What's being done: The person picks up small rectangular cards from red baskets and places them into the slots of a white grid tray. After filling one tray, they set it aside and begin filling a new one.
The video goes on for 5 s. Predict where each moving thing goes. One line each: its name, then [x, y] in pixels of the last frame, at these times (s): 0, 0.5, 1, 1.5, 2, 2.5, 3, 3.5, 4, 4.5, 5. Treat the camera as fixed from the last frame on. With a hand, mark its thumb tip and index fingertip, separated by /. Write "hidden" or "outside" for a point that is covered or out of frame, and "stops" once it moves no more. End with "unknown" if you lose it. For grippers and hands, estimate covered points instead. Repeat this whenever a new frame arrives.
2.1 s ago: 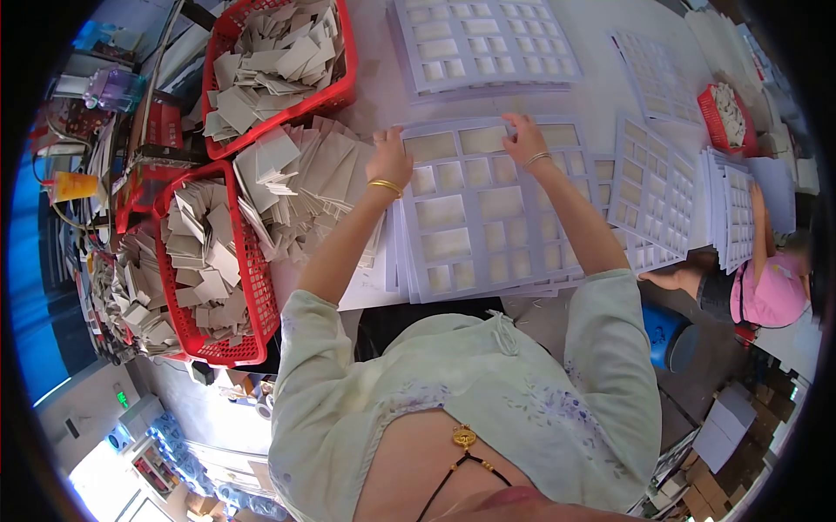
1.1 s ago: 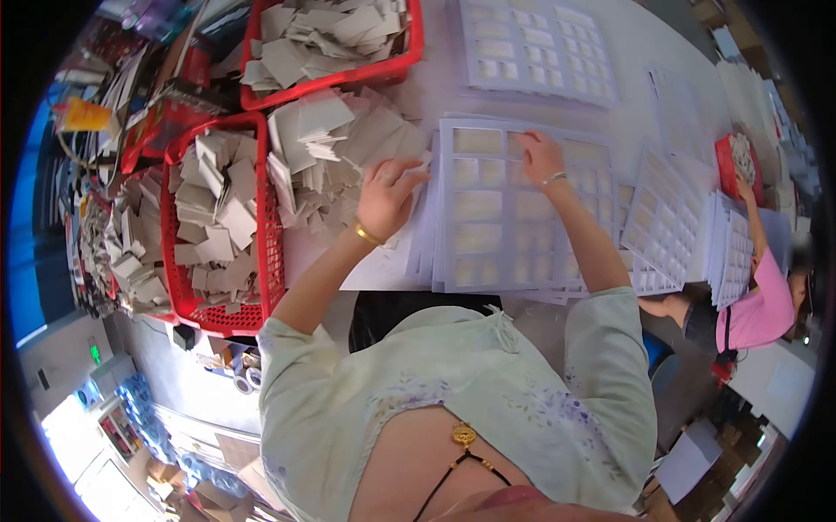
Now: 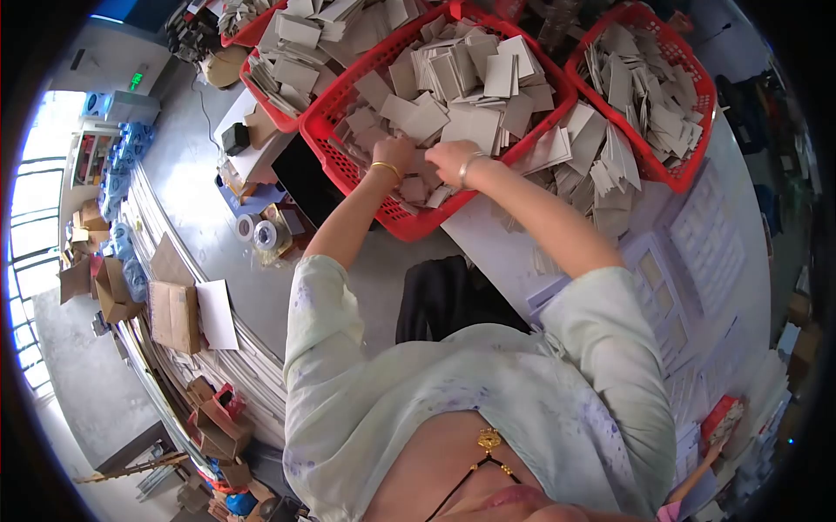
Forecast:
long grey card: hidden hidden [625, 216] [640, 323] [626, 325] [614, 304] stops
small bunch of grey cards: hidden hidden hidden hidden hidden hidden hidden hidden hidden [414, 145] [583, 242]
left hand: [400, 157]/[401, 148] [403, 169]/[403, 152] [416, 166]/[411, 163] [598, 310]/[606, 306] [605, 312]/[609, 312] [575, 324]/[587, 327] [580, 324]/[595, 328] [431, 155]/[428, 146] [403, 176]/[405, 148] [422, 151]/[417, 137] [586, 252]/[589, 227]
right hand: [442, 172]/[435, 164] [438, 179]/[432, 174] [635, 230]/[646, 218] [646, 339]/[654, 336] [640, 341]/[644, 336] [631, 316]/[634, 311] [625, 323]/[623, 317] [598, 242]/[594, 235] [465, 203]/[462, 200] [489, 203]/[489, 192] [607, 247]/[607, 245]

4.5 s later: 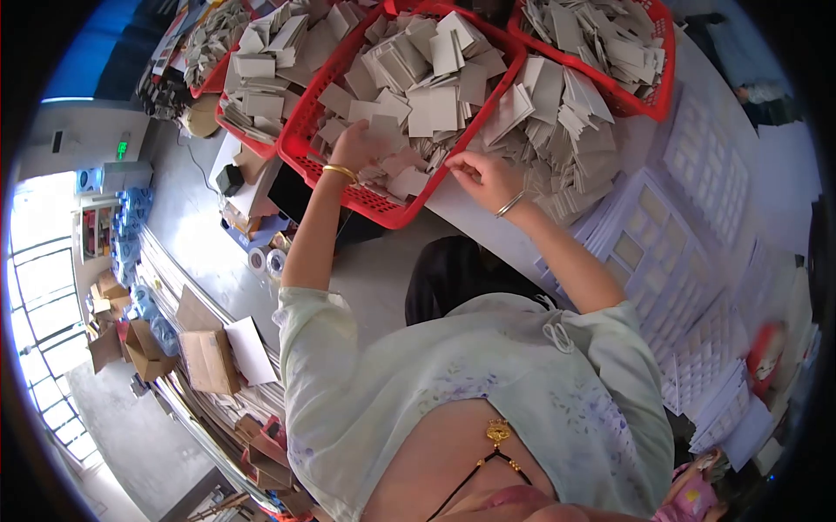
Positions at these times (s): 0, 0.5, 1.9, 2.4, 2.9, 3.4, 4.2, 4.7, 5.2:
small bunch of grey cards: [380, 138] [561, 184] [617, 252] [623, 250] [625, 252] [621, 254] [638, 255] [630, 256] [628, 256]
small grey card: hidden [572, 171] [630, 219] stops
left hand: [388, 141]/[381, 131] [566, 194]/[564, 169] [621, 255]/[614, 239] [626, 255]/[619, 236] [627, 252]/[624, 239] [622, 253]/[619, 240] [640, 257]/[641, 241] [632, 259]/[629, 246] [629, 259]/[628, 247]
right hand: [457, 171]/[455, 160] [587, 183]/[588, 182] [644, 227]/[642, 213] [642, 230]/[640, 223] [666, 231]/[665, 231] [658, 234]/[660, 231] [673, 257]/[672, 257] [674, 244]/[674, 241] [667, 241]/[668, 236]

